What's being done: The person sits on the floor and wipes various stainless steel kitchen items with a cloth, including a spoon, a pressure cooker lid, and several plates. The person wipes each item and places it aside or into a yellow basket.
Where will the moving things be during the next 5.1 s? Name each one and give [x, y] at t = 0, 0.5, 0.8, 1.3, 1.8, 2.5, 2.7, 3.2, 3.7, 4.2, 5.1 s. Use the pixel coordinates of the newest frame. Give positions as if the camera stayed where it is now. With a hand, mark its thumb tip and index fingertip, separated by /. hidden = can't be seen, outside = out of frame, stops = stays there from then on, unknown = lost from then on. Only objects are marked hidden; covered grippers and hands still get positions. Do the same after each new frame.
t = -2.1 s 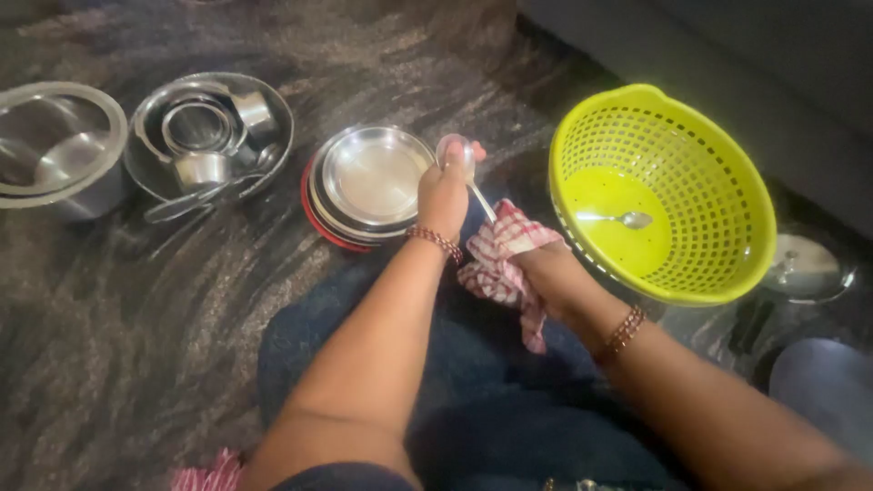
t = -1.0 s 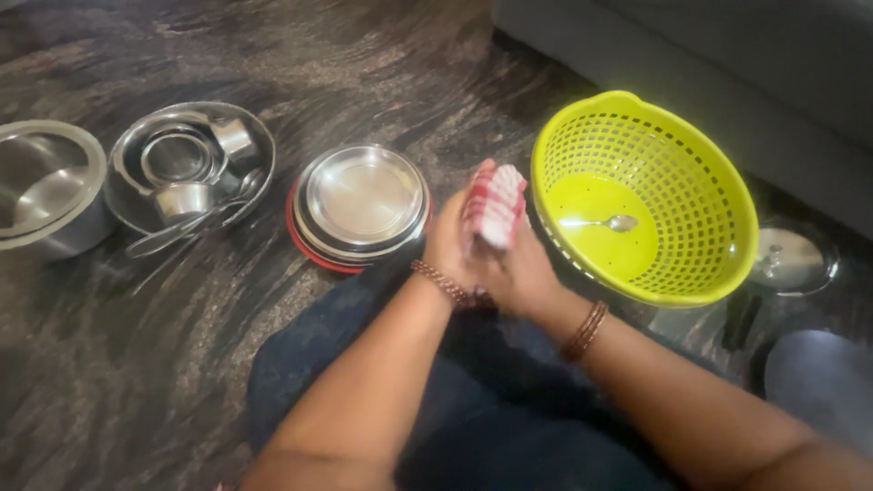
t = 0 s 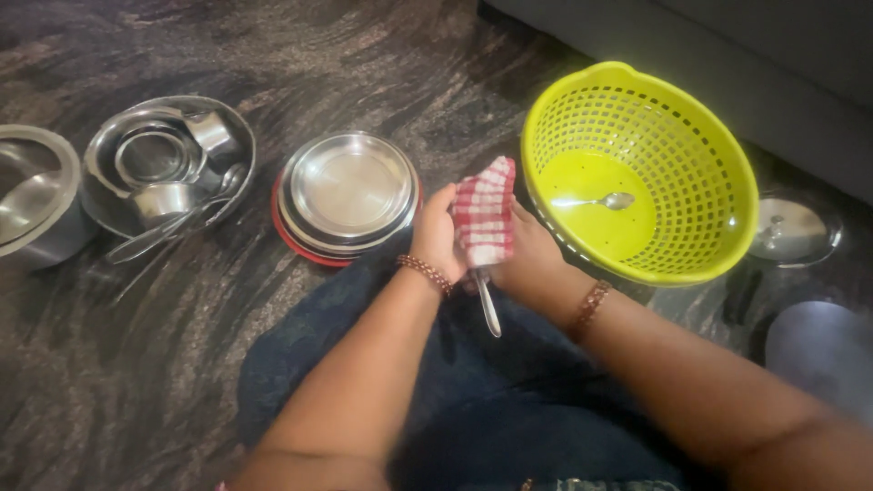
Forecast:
steel spoon: [483, 284] [479, 282] [484, 290] [437, 214] [516, 282] [479, 231] [409, 167] [436, 121] [224, 127] hidden hidden
red and white checked cloth: [484, 215] [477, 215] [481, 226] [493, 268] [515, 220] [475, 246] [458, 245] [461, 224] [482, 270] [494, 280] [492, 260]
left hand: [455, 182]/[489, 180] [427, 170]/[483, 177] [452, 174]/[468, 178] [408, 148]/[427, 150] [482, 174]/[509, 154] [443, 139]/[470, 133] [369, 123]/[396, 129] [439, 132]/[458, 158] [231, 149]/[233, 161] [233, 182]/[205, 173] [594, 183]/[591, 184]
right hand: [477, 269]/[460, 229] [469, 256]/[450, 218] [471, 267]/[460, 252] [499, 313]/[475, 301] [507, 216]/[507, 181] [464, 177]/[454, 187] [425, 197]/[423, 202] [466, 180]/[457, 187] [487, 245]/[473, 253] [501, 264]/[488, 269] [500, 265]/[483, 274]

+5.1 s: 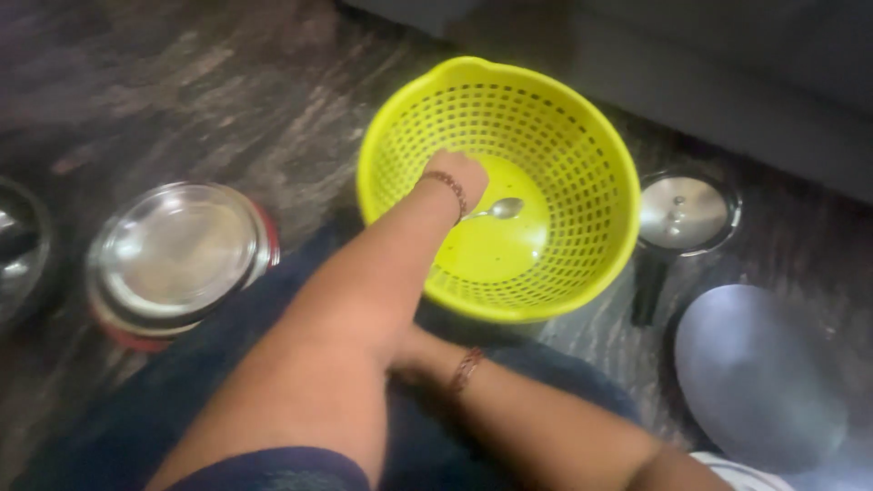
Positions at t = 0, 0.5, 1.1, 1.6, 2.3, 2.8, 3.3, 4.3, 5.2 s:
steel spoon: [484, 211] [475, 205] [437, 246] [393, 195] [366, 254] [358, 217] hidden hidden hidden
red and white checked cloth: [329, 319] [323, 308] [366, 386] [430, 366] [369, 232] [340, 229] [350, 235] [352, 261] [351, 256]
left hand: [464, 190]/[464, 190] [452, 219]/[454, 211] [432, 222]/[429, 212] [369, 219]/[378, 201] [348, 250]/[364, 242] [289, 199]/[316, 203] [345, 253]/[358, 238] [332, 236]/[343, 240] [337, 231]/[344, 219]
right hand: [340, 323]/[328, 333] [349, 321]/[337, 338] [341, 336]/[336, 350] [514, 312]/[437, 301] [365, 175]/[364, 159] [349, 141]/[352, 113] [337, 181]/[329, 162] [339, 189]/[351, 200] [321, 170]/[347, 185]

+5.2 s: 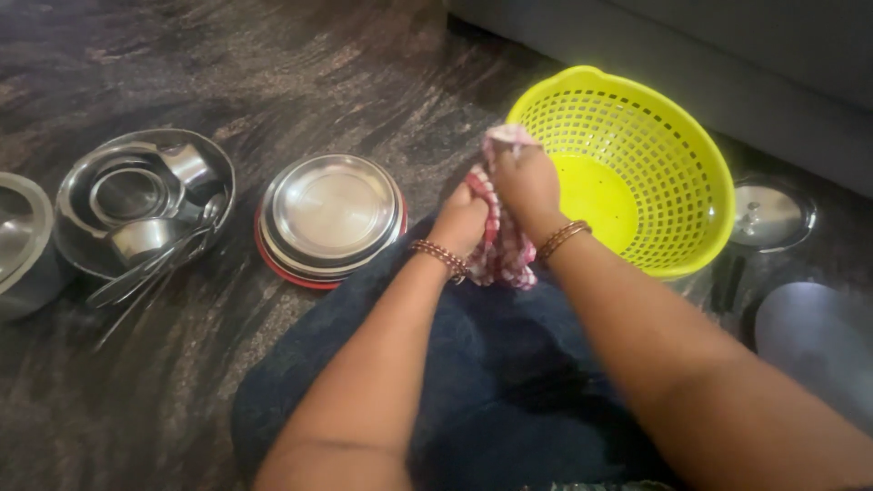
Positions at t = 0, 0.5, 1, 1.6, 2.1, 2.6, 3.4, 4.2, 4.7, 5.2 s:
steel spoon: hidden hidden hidden [509, 157] [517, 135] [456, 205] [418, 211] [455, 208] [446, 242] [450, 255]
red and white checked cloth: [499, 218] [502, 204] [525, 196] [486, 224] [512, 224] [469, 245] [514, 238] [468, 239] [449, 228] [451, 217]
left hand: [487, 197]/[496, 187] [480, 195]/[485, 197] [505, 208]/[518, 211] [476, 213]/[482, 206] [501, 237]/[494, 232] [441, 159]/[470, 175] [410, 174]/[400, 138] [446, 163]/[474, 161] [428, 169]/[452, 161] [428, 170]/[466, 174]
right hand: [495, 142]/[503, 159] [498, 159]/[513, 121] [570, 107]/[547, 113] [487, 185]/[476, 179] [524, 149]/[513, 156] [457, 202]/[452, 208] [517, 221]/[519, 186] [480, 260]/[459, 221] [475, 265]/[455, 231] [467, 254]/[451, 215]

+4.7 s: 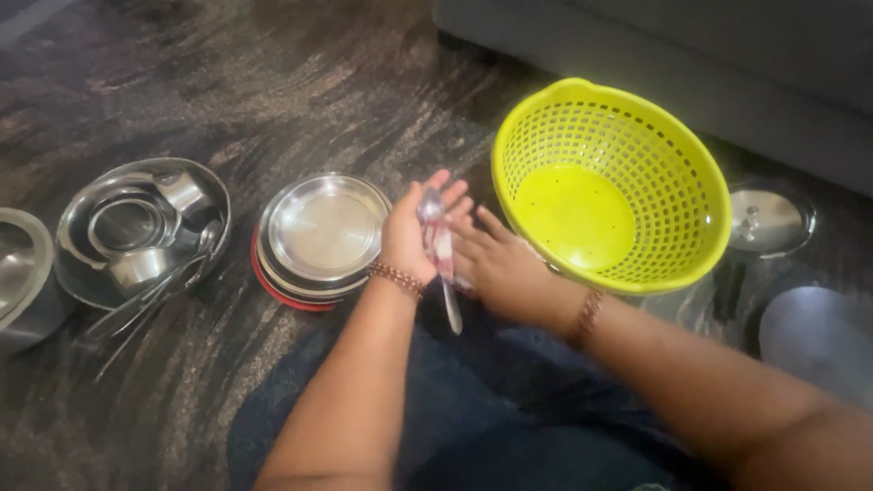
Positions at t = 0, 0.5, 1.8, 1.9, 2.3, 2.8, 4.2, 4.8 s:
steel spoon: [441, 262] [445, 274] [446, 236] [440, 249] [449, 240] [406, 231] [455, 210] [441, 212]
red and white checked cloth: [443, 248] [445, 236] [440, 201] [437, 211] [442, 204] [465, 291] [477, 285] [504, 247]
left hand: [420, 188]/[444, 179] [420, 190]/[458, 192] [406, 173]/[436, 169] [405, 166]/[443, 168] [414, 169]/[441, 165] [363, 163]/[382, 153] [453, 190]/[462, 193] [436, 214]/[437, 226]
right hand: [471, 284]/[449, 251] [463, 274]/[445, 235] [455, 240]/[442, 204] [457, 261]/[444, 226] [457, 231]/[444, 199] [467, 318]/[429, 306] [467, 249]/[464, 259] [510, 193]/[499, 175]

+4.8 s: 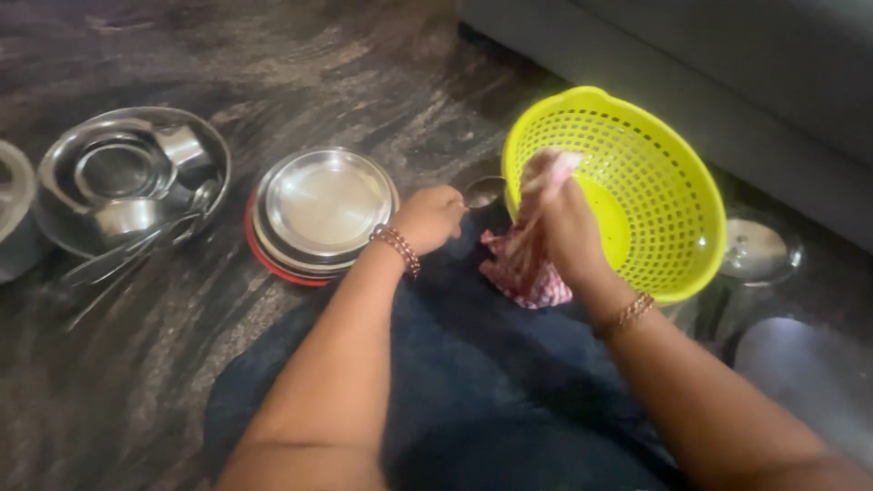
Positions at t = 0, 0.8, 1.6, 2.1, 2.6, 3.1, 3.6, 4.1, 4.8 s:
steel spoon: [465, 203] [204, 142] hidden hidden hidden hidden hidden hidden hidden
red and white checked cloth: [528, 243] [510, 285] [505, 279] [720, 407] [714, 363] [663, 335] [838, 368] [645, 421] [477, 285]
pressure cooker lid with black handle: [757, 251] [757, 251] [757, 251] [757, 251] [757, 251] [756, 244] outside [477, 233] [493, 220]
left hand: [461, 204]/[460, 217] [212, 165]/[212, 152] [234, 182]/[214, 174] [485, 232]/[473, 217] [668, 366]/[652, 327] [508, 277]/[505, 263] [575, 243]/[575, 243] [437, 212]/[433, 186] [432, 194]/[448, 185]
right hand: [542, 190]/[533, 171] [509, 250]/[515, 268] [497, 281]/[498, 262] [740, 367]/[711, 314] [820, 333]/[819, 300] [705, 305]/[743, 289] outside/[866, 313] [599, 394]/[583, 340] [447, 231]/[455, 204]

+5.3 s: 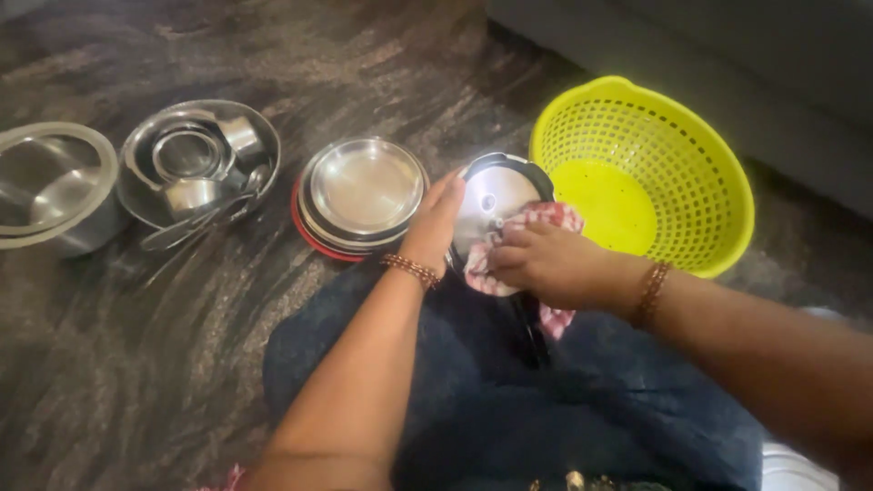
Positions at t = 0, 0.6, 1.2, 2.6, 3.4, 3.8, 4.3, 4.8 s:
red and white checked cloth: [529, 252] [552, 241] [485, 305] [542, 271] [540, 265] [535, 319] [512, 305] [563, 331]
pressure cooker lid with black handle: [499, 215] [507, 228] [513, 216] [514, 224] [512, 231] [520, 216] [512, 227] [496, 226]
left hand: [457, 182]/[470, 173] [480, 194]/[482, 177] [465, 184]/[482, 173] [483, 190]/[484, 171] [487, 197]/[483, 178] [482, 195]/[484, 177] [473, 193]/[477, 178] [420, 168]/[443, 173]
right hand: [521, 288]/[487, 273] [546, 292]/[523, 252] [490, 283]/[469, 230] [518, 217]/[517, 227] [521, 255]/[523, 253] [489, 255]/[497, 224] [490, 318]/[493, 260] [547, 255]/[537, 210]

